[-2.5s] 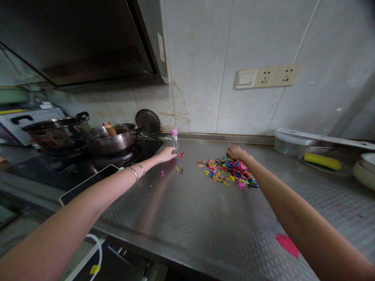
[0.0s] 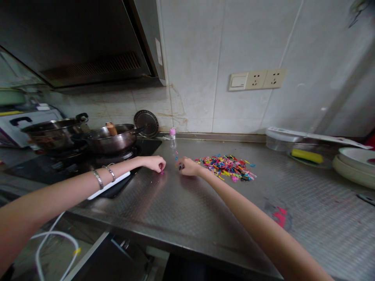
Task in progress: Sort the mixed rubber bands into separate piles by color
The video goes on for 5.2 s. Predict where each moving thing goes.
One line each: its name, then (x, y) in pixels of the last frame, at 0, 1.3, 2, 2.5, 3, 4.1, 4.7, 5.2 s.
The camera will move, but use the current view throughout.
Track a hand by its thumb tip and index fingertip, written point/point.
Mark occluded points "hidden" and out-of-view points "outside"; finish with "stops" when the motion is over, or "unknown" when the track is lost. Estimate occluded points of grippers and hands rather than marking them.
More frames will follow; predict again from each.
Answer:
small clear bottle with pink cap: (173, 137) (173, 137) (173, 137) (173, 137) (173, 137) (173, 137) (177, 136) (210, 136)
left hand: (160, 171)/(162, 172) (184, 154)/(183, 154) (178, 153)/(177, 154) (181, 152)/(181, 154) (221, 169)/(225, 166) (173, 139)/(163, 132) (182, 138)/(178, 135) (215, 138)/(212, 136)
right hand: (182, 171)/(177, 167) (228, 158)/(225, 158) (235, 161)/(233, 161) (232, 162)/(230, 161) (229, 165)/(226, 162) (248, 160)/(239, 158) stops

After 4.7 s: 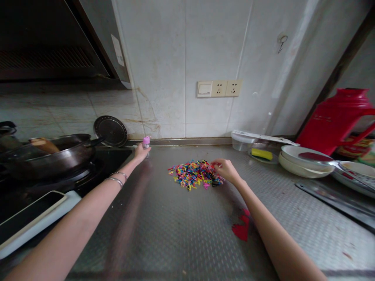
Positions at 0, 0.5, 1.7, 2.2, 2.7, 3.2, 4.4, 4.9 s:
small clear bottle with pink cap: (146, 146) (181, 144) (181, 148) stops
pink rubber band: (206, 186) (206, 186) (206, 186) (206, 186) (206, 186) (207, 185) (206, 184) (198, 199)
left hand: (152, 148)/(147, 145) (185, 146)/(183, 144) (184, 149)/(174, 143) (180, 166)/(181, 164) (184, 186)/(184, 188) (186, 188)/(187, 190) (178, 180)/(179, 180) (181, 184)/(183, 182)
right hand: (217, 166)/(211, 166) (217, 166)/(211, 165) (218, 165)/(212, 164) (211, 169)/(206, 168) (216, 188)/(211, 188) (214, 188)/(210, 188) (208, 187)/(209, 191) (206, 200)/(205, 203)

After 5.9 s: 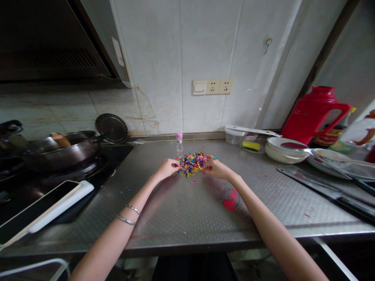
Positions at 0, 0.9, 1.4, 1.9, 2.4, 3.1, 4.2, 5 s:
yellow rubber band: hidden hidden hidden hidden (180, 173) (177, 183) (174, 185) (174, 185)
left hand: (180, 168)/(180, 169) (195, 182)/(195, 183) (192, 173)/(192, 175) (182, 169)/(182, 170) (180, 174)/(180, 174) (176, 184)/(176, 185) (170, 175)/(171, 175) (173, 169)/(174, 170)
right hand: (205, 171)/(205, 174) (209, 174)/(203, 171) (206, 173)/(204, 173) (197, 176)/(197, 177) (200, 176)/(196, 177) (198, 175)/(194, 175) (180, 186)/(177, 186) (197, 169)/(194, 170)

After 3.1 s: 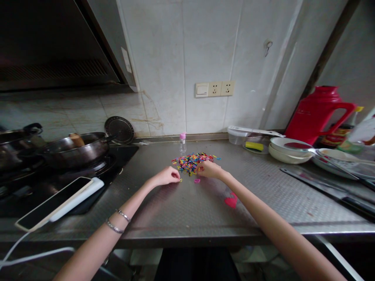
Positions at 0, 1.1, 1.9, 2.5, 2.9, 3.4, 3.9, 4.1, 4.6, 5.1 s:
left hand: (179, 181)/(179, 182) (173, 173)/(175, 172) (176, 167)/(178, 168) (179, 177)/(181, 175) (179, 171)/(180, 171) (176, 168)/(177, 169) (176, 168)/(177, 168) (175, 168)/(176, 168) (177, 173)/(177, 171) (179, 172)/(177, 173)
right hand: (200, 173)/(196, 173) (183, 183)/(181, 183) (200, 167)/(197, 168) (192, 175)/(192, 174) (193, 173)/(192, 174) (192, 175)/(191, 174) (194, 172)/(193, 172) (192, 171)/(190, 172) (183, 180)/(179, 177) (194, 168)/(192, 168)

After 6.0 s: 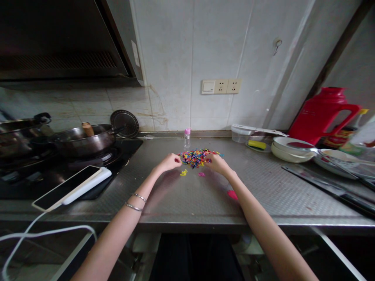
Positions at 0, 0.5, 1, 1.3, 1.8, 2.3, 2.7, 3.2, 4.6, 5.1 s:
blue rubber band: hidden hidden hidden hidden hidden hidden hidden hidden (178, 160) (171, 171)
left hand: (182, 164)/(182, 166) (187, 167)/(185, 171) (182, 154)/(181, 159) (181, 154)/(181, 159) (181, 158)/(180, 161) (183, 163)/(183, 161) (184, 162)/(184, 163) (184, 162)/(184, 163) (179, 160)/(178, 161) (170, 168)/(170, 169)
right hand: (206, 163)/(203, 162) (204, 166)/(205, 165) (205, 164)/(205, 164) (196, 164)/(195, 165) (189, 170)/(185, 169) (198, 165)/(195, 165) (199, 165)/(196, 165) (199, 164)/(196, 164) (199, 160)/(195, 160) (222, 167)/(217, 165)

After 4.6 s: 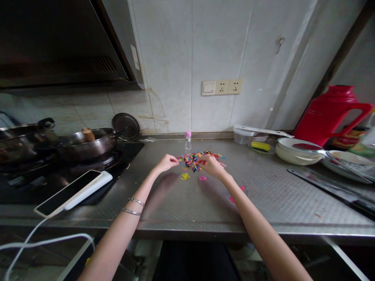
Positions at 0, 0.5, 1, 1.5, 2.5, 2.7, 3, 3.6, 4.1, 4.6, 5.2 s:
blue rubber band: (179, 163) (172, 175) (171, 176) (171, 176) (171, 176) hidden hidden hidden hidden hidden hidden
black rubber band: hidden (218, 168) (218, 168) (218, 167) (214, 178) stops
left hand: (180, 164)/(179, 165) (171, 173)/(171, 174) (168, 177)/(169, 177) (171, 162)/(171, 163) (194, 164)/(193, 165) (196, 170)/(193, 169) (194, 168)/(193, 169) (192, 165)/(192, 168) (193, 166)/(192, 168) stops
right hand: (200, 164)/(196, 164) (224, 171)/(219, 169) (222, 172)/(219, 170) (221, 169)/(220, 170) (220, 176)/(217, 176) (221, 167)/(217, 168) (222, 164)/(219, 166) (225, 166)/(222, 167) (225, 168)/(221, 167) stops

